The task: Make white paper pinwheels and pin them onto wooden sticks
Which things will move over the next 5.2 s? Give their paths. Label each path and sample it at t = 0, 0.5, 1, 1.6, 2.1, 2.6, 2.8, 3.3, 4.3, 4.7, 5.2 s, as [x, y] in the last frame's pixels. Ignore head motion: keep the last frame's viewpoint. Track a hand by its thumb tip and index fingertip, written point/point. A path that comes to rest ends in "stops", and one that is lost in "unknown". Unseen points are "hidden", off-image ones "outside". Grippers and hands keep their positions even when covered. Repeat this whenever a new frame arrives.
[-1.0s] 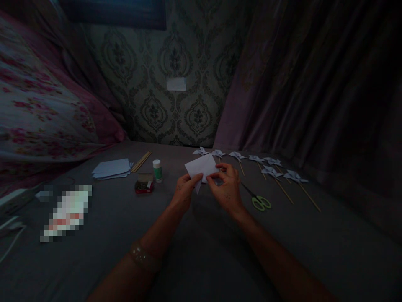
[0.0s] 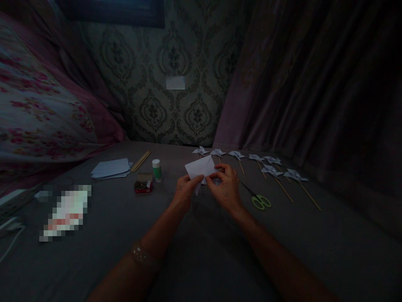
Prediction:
white paper pinwheel without a stick: [202, 169] [200, 172] [206, 174] [207, 176] [208, 174] [200, 173] [198, 173] [200, 174] [206, 174] stops
left hand: [205, 176]/[204, 175] [200, 175]/[200, 174] [206, 177]/[206, 176] [208, 179]/[208, 178] [206, 178]/[204, 177] [198, 176]/[197, 175] [195, 175]/[194, 173] [197, 176]/[196, 175] [204, 177]/[202, 180] stops
right hand: [207, 178]/[207, 180] [219, 168]/[219, 168] [208, 178]/[207, 175] [208, 179]/[208, 177] [207, 176]/[206, 176] [217, 171]/[217, 163] [216, 179]/[207, 180] [210, 185]/[207, 184] [210, 178]/[212, 181] stops

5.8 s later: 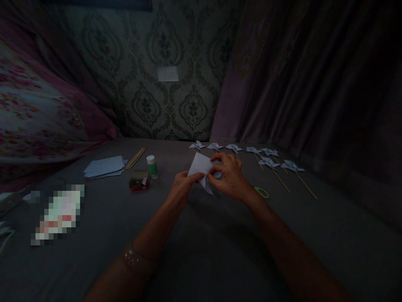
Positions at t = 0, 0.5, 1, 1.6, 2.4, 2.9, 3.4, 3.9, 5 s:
left hand: [204, 174]/[203, 176] [203, 175]/[203, 174] [202, 174]/[202, 174] [204, 173]/[202, 172] [205, 173]/[203, 173] [202, 173]/[201, 172] [197, 170]/[197, 168] [202, 172]/[201, 170] [203, 181]/[203, 181]
right hand: [209, 175]/[209, 178] [211, 167]/[211, 164] [204, 173]/[206, 176] [206, 173]/[207, 176] [207, 173]/[207, 176] [206, 169]/[207, 171] [220, 159]/[219, 162] [220, 162]/[220, 165] [215, 182]/[211, 182]

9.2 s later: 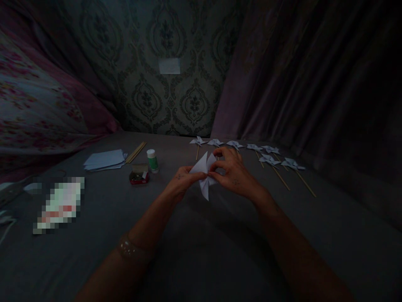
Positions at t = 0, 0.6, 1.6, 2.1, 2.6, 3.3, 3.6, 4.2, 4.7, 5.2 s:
white paper pinwheel without a stick: [205, 174] [206, 173] [205, 173] [205, 173] [205, 159] [203, 161] stops
right hand: [209, 174]/[210, 174] [209, 175]/[211, 175] [210, 175]/[204, 174] [209, 175]/[206, 175] [208, 162]/[208, 162] [205, 164]/[204, 165] [204, 165]/[202, 166] [206, 167]/[204, 162] [207, 166]/[207, 166] [206, 166]/[206, 166]

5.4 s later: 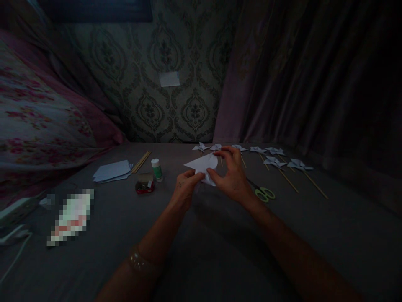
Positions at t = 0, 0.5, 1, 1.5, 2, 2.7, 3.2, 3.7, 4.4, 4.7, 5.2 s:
white paper pinwheel without a stick: [205, 169] [207, 168] [207, 168] [206, 169] [209, 177] [211, 179] stops
left hand: [205, 174]/[204, 175] [208, 175]/[206, 175] [207, 175]/[207, 173] [206, 175]/[206, 173] [207, 180]/[207, 178] [208, 183]/[207, 180] [208, 186]/[207, 184] stops
right hand: [211, 169]/[212, 158] [210, 174]/[207, 172] [208, 174]/[207, 170] [206, 173]/[205, 171] [219, 162]/[220, 164] [219, 162]/[221, 164] [221, 167]/[221, 168] [220, 162]/[220, 166] [222, 167]/[221, 167] [221, 170]/[219, 170] [214, 170]/[214, 170]

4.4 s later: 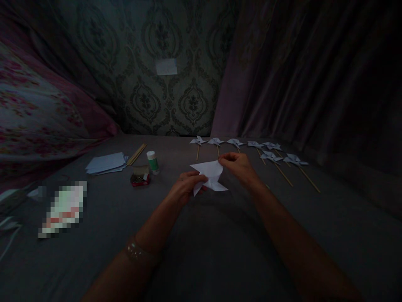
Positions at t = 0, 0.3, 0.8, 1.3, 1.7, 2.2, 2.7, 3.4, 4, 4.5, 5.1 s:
white paper pinwheel without a stick: [209, 174] [208, 175] [206, 175] [202, 171] [202, 170] [202, 169] [202, 169] stops
left hand: [207, 179]/[205, 176] [206, 179]/[205, 178] [205, 178]/[204, 177] [202, 173]/[201, 172] [201, 171]/[201, 171] [202, 172]/[201, 171] [202, 172]/[202, 171] stops
right hand: [219, 160]/[218, 161] [218, 163]/[216, 163] [211, 163]/[211, 163] [205, 169]/[202, 170] [205, 169]/[202, 172] [206, 171]/[202, 171] [212, 173]/[202, 172] [217, 157]/[213, 150] [203, 168]/[205, 169] stops

